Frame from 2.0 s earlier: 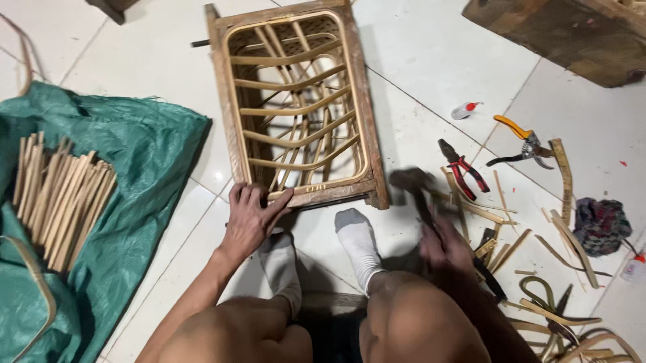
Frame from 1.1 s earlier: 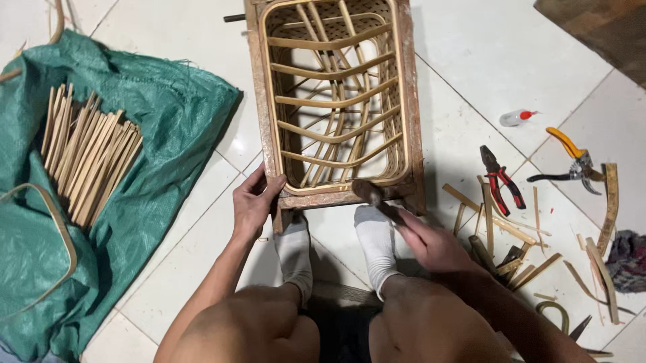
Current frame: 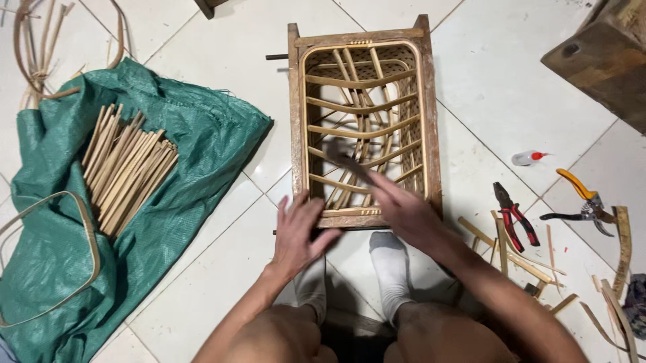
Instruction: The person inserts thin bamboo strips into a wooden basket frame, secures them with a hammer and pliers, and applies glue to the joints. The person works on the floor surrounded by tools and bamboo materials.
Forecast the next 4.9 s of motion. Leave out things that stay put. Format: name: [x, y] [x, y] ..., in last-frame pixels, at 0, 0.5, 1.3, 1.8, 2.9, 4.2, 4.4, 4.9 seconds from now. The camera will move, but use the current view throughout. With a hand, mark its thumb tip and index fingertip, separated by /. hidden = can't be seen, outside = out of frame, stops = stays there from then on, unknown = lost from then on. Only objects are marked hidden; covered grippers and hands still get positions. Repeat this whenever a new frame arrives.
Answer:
wooden frame with bamboo basket: [363, 129] [365, 130] [364, 133] [362, 126] [366, 142] [355, 121] [337, 117] [341, 122]
ball-peen hammer: [358, 170] [453, 205] [402, 239] [369, 234] [375, 38] [442, 235] [422, 240] [422, 240]
left hand: [331, 227]/[313, 198] [342, 234]/[351, 209] [334, 234]/[352, 212] [304, 205]/[290, 188] [310, 211]/[297, 193] [292, 212]/[273, 205] [303, 197]/[282, 190] [301, 194]/[287, 187]
right hand: [382, 193]/[371, 173] [467, 234]/[469, 214] [420, 262]/[416, 234] [389, 253]/[381, 226] [386, 47]/[377, 49] [435, 254]/[447, 237] [430, 222]/[436, 206] [409, 35]/[421, 31]

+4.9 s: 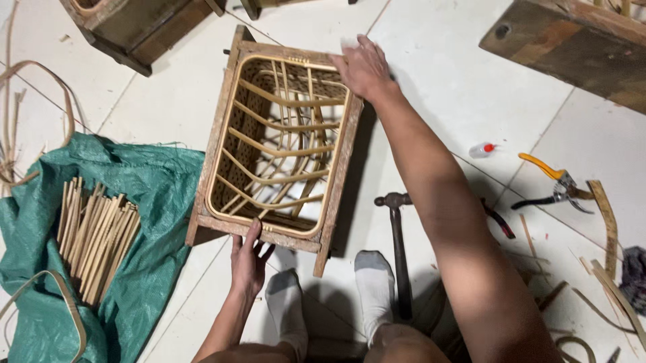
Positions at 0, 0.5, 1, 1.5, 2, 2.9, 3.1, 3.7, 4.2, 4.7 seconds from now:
wooden frame with bamboo basket: [283, 147] [285, 141] [282, 143] [301, 166] [290, 161] [284, 153] [283, 151] [276, 157] [277, 168] [276, 168]
red and black pliers: [497, 220] [497, 220] [486, 205] [475, 213] [329, 144] [224, 143] [219, 143] [242, 191] [240, 224] [248, 229]
left hand: [254, 226]/[247, 219] [196, 157]/[200, 165] [201, 146]/[198, 144] [218, 168]/[218, 160] [221, 167]/[224, 156] [232, 161]/[230, 150] [232, 160]/[230, 150] [233, 221]/[232, 206] [239, 229]/[236, 213] [229, 221]/[232, 209]
right hand: [329, 51]/[344, 43] [383, 136]/[387, 131] [477, 227]/[489, 216] [472, 225]/[483, 224] [360, 161]/[354, 161] [256, 151]/[275, 149] [254, 151]/[272, 148] [272, 207]/[290, 206] [274, 238]/[286, 233] [271, 235]/[292, 230]

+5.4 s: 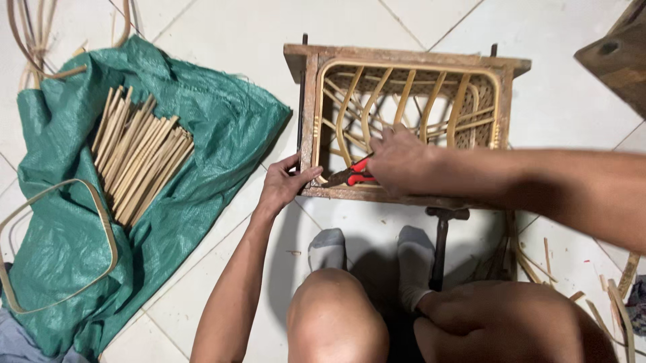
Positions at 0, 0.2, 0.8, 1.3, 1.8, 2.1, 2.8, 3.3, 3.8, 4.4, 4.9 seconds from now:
wooden frame with bamboo basket: [406, 125] [396, 125] [396, 132] [402, 125] [423, 137] [417, 141] [381, 133] [381, 129] [370, 132] [363, 132] [372, 135]
ball-peen hammer: [441, 243] [441, 243] [441, 243] [441, 243] [441, 243] [441, 243] [441, 243] [441, 243] [441, 243] [441, 243] [420, 240]
red and black pliers: [353, 174] [376, 136] [356, 100] [359, 92] [568, 129] [495, 212] [484, 227] stops
small glue bottle with red cap: [547, 157] [547, 157] [547, 157] [547, 157] [547, 157] [547, 157] [547, 157] [554, 149] [470, 134] [515, 159] [511, 159]
left hand: [317, 171]/[309, 156] [300, 140]/[287, 133] [322, 86]/[299, 72] [325, 83]/[302, 72] [343, 200]/[336, 180] [348, 209]/[333, 185] [311, 225]/[316, 198] [320, 224]/[323, 200] [312, 220]/[341, 197] [317, 218]/[335, 198] [320, 219]/[338, 199]
right hand: [384, 190]/[392, 173] [394, 161]/[389, 157] [367, 113]/[356, 121] [368, 103]/[363, 114] [538, 159]/[533, 170] [498, 225]/[491, 242] [515, 168]/[540, 166] [528, 149]/[540, 149] [456, 148]/[468, 127] [494, 159]/[514, 155] [408, 236]/[419, 233]

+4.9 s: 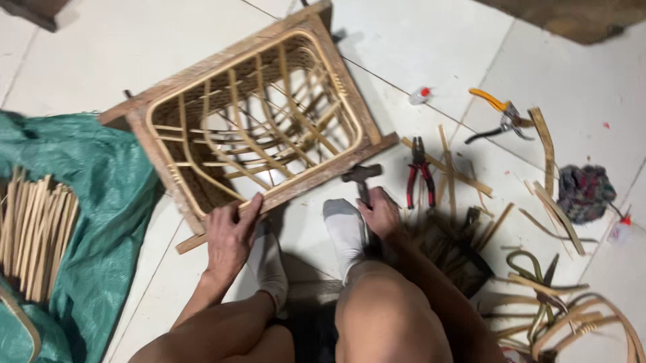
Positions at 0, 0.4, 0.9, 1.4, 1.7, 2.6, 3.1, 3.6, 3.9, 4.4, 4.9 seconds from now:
wooden frame with bamboo basket: [254, 127] [262, 120] [265, 119] [270, 120] [277, 119] [264, 121] [256, 126] [254, 128] [268, 122] [273, 114] [267, 125]
ball-peen hammer: [366, 202] [420, 180] [289, 205] [267, 204] [264, 200] [288, 204] [408, 159] [317, 200] [282, 212] [187, 204] [243, 61]
left hand: [253, 219]/[259, 195] [240, 227]/[246, 202] [235, 230]/[246, 199] [209, 200]/[188, 182] [198, 194]/[197, 181] [244, 225]/[230, 200] [236, 231]/[249, 204] [208, 215]/[164, 189] [205, 213]/[188, 189] [140, 211]/[173, 196] [147, 65]/[151, 79]
right hand: [359, 200]/[370, 193] [412, 208]/[415, 200] [299, 212]/[293, 195] [280, 215]/[274, 195] [278, 210]/[271, 192] [306, 218]/[296, 192] [399, 175]/[398, 160] [330, 213]/[325, 192] [293, 225]/[285, 201] [206, 219]/[200, 200] [262, 81]/[260, 92]

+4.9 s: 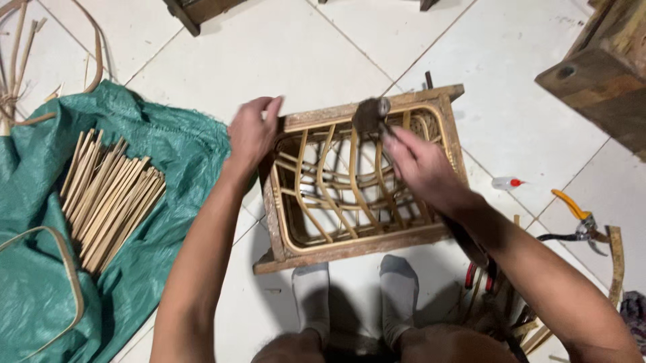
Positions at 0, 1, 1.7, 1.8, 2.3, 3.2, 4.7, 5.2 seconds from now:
wooden frame with bamboo basket: [363, 177] [360, 176] [344, 169] [339, 177] [345, 176] [357, 176] [365, 169] [358, 171]
ball-peen hammer: [384, 129] [447, 104] [444, 297] [437, 289] [446, 281] stops
small glue bottle with red cap: [506, 184] [506, 184] [506, 184] [506, 184] [512, 176] [349, 120] [315, 116] [363, 106]
left hand: [278, 102]/[271, 111] [373, 74]/[348, 112] [324, 262]/[305, 239] [322, 260]/[303, 242] [325, 261]/[309, 237] [298, 238]/[278, 211] [290, 218]/[251, 187] [288, 217]/[247, 186]
right hand: [390, 148]/[379, 154] [449, 111]/[438, 110] [437, 301]/[444, 286] [430, 290]/[439, 276] [494, 176]/[515, 172] [360, 132]/[358, 110] [335, 129]/[331, 105] [375, 119]/[374, 97]

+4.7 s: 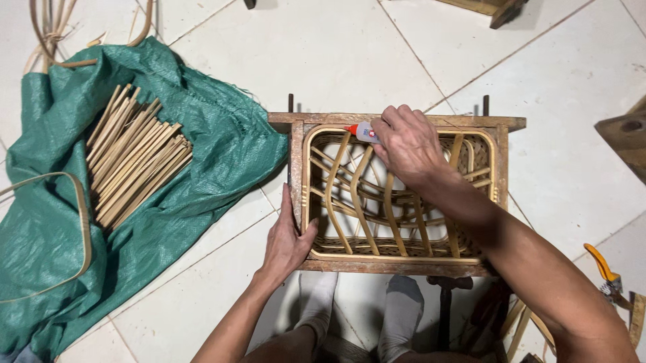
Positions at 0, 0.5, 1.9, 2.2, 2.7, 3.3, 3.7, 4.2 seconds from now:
wooden frame with bamboo basket: [399, 194] [390, 193] [379, 194] [379, 194] [376, 192] stops
small glue bottle with red cap: [365, 131] [426, 133] [544, 148] [536, 146] [598, 166] [578, 165] [585, 219] [572, 214]
left hand: [312, 225]/[279, 184] [311, 223]/[275, 182] [306, 228]/[270, 186] [305, 228]/[268, 185] stops
right hand: [378, 146]/[380, 121] [422, 146]/[426, 124] [502, 159]/[511, 134] [500, 156]/[506, 134] [532, 172]/[551, 153] [522, 173]/[534, 154] [524, 207]/[508, 220] [517, 201]/[502, 216]

